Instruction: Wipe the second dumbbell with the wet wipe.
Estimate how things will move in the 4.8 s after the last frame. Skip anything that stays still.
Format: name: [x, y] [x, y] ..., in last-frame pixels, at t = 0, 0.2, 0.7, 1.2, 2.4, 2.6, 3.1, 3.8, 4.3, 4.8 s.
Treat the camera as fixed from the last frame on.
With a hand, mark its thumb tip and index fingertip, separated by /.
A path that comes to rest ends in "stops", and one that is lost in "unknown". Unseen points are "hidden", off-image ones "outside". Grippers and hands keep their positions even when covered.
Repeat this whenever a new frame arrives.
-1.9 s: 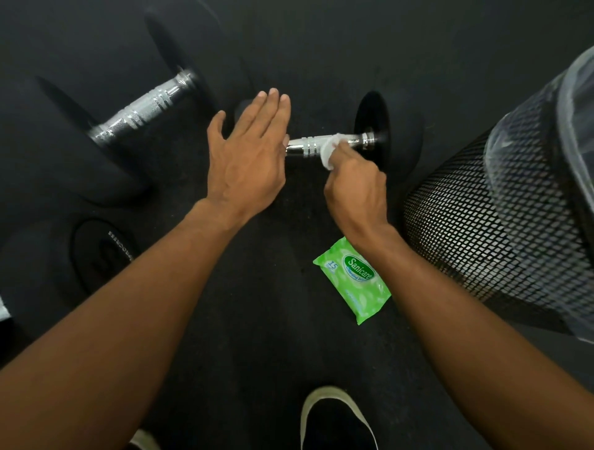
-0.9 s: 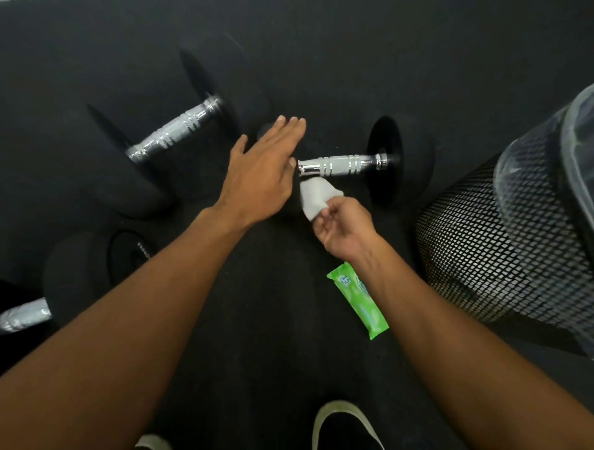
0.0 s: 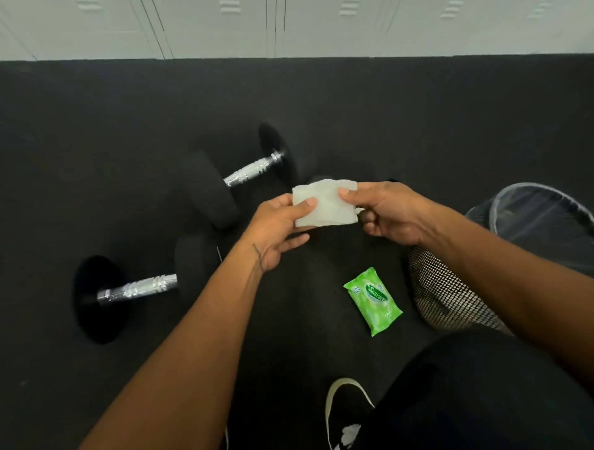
white wet wipe: [325, 203] [320, 203] [304, 190] [284, 174] [255, 173] [245, 161] [228, 170] [229, 170] [227, 179] [228, 171]
left hand: [316, 200]/[315, 199] [311, 200]/[305, 200] [297, 195]/[286, 188] [274, 179]/[271, 168] [241, 199]/[225, 173] [237, 204]/[210, 165] [226, 210]/[208, 169] stops
right hand: [337, 193]/[329, 194] [329, 195]/[324, 193] [308, 185]/[308, 177] [286, 171]/[284, 168] [254, 172]/[255, 162] [242, 159]/[245, 155] [236, 180]/[223, 171] [238, 181]/[222, 173] [230, 177]/[226, 177] [236, 182]/[222, 175]

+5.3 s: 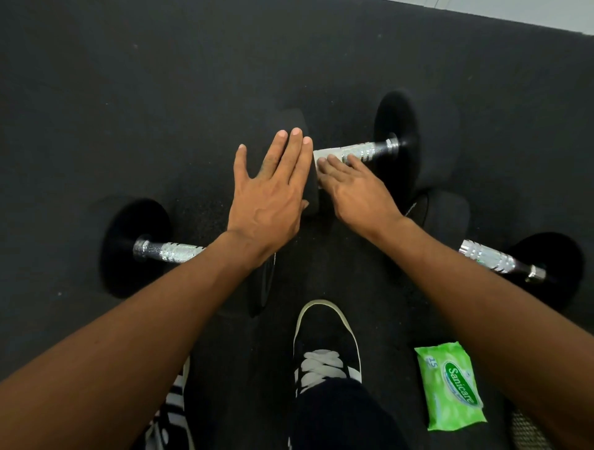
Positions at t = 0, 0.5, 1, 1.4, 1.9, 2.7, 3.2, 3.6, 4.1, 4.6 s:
white wet wipe: [323, 157] [316, 139] [317, 146] [320, 157] [325, 171] [330, 170] [343, 169] [340, 169] [334, 149] [333, 140]
right hand: [331, 186]/[315, 160] [315, 138]/[314, 132] [318, 138]/[317, 137] [325, 159]/[316, 155] [320, 180]/[314, 168] [329, 175]/[327, 167] [344, 172]/[341, 168] [341, 170]/[338, 164] [329, 162]/[339, 146] [337, 142]/[342, 144]

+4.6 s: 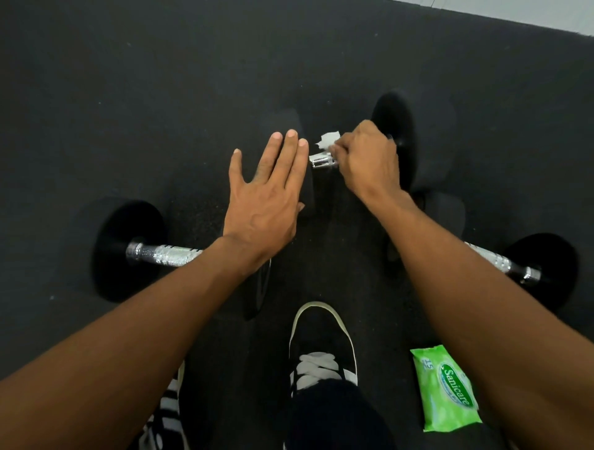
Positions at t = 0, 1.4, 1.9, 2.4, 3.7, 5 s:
white wet wipe: [329, 141] [334, 150] [335, 154] [338, 153] [324, 153] [367, 142]
right hand: [333, 143]/[338, 145] [342, 142]/[334, 138] [345, 168]/[339, 148] [352, 166]/[348, 142] [340, 168]/[336, 136] [374, 171]/[385, 136]

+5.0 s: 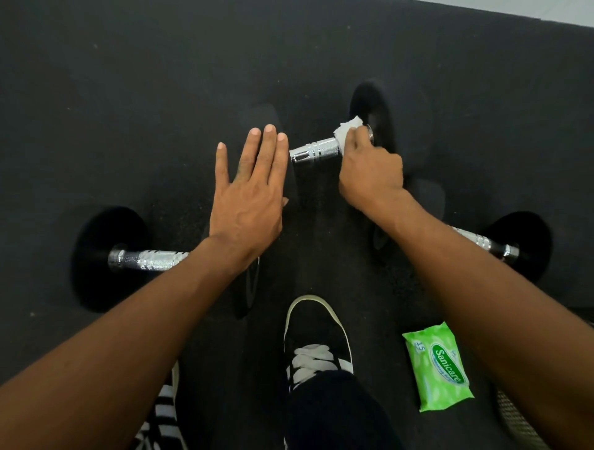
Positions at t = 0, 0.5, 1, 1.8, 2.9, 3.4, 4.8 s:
white wet wipe: [346, 133] [352, 133] [333, 137] [357, 140] [346, 131] [352, 146] [335, 136]
right hand: [355, 161]/[363, 126] [356, 169]/[364, 125] [340, 154]/[340, 136] [327, 159]/[349, 144] [337, 172]/[345, 139] [349, 174]/[358, 152] [339, 188]/[339, 138]

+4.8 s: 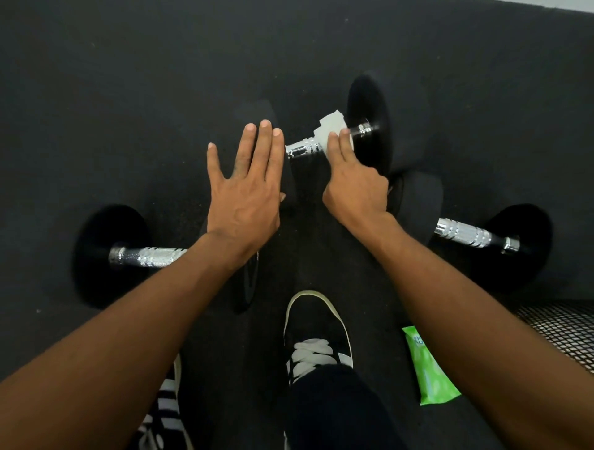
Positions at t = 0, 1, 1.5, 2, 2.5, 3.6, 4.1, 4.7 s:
white wet wipe: [331, 130] [290, 140] [297, 146] [298, 155] [305, 154] [350, 150] [344, 152] [344, 151]
right hand: [337, 182]/[336, 132] [304, 169]/[287, 135] [301, 180]/[297, 153] [299, 177]/[298, 162] [307, 176]/[304, 157] [344, 163]/[345, 144] [347, 150]/[345, 141] [340, 159]/[345, 144]

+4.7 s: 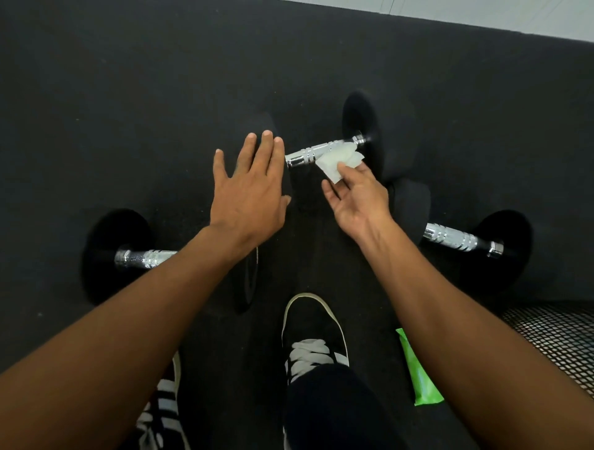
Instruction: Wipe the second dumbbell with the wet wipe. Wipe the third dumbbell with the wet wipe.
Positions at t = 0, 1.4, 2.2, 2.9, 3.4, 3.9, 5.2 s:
white wet wipe: [339, 161] [177, 174] outside [97, 259] [114, 260] [122, 246] [122, 253]
left hand: [288, 192]/[276, 135] [148, 179]/[148, 153] outside [75, 254]/[63, 244] [80, 266]/[81, 229] [78, 265]/[79, 228] [79, 261]/[81, 226]
right hand: [335, 167]/[340, 154] [228, 202]/[189, 164] outside [107, 252]/[96, 238] [128, 267]/[119, 249] [124, 276]/[129, 243] [130, 270]/[129, 233]

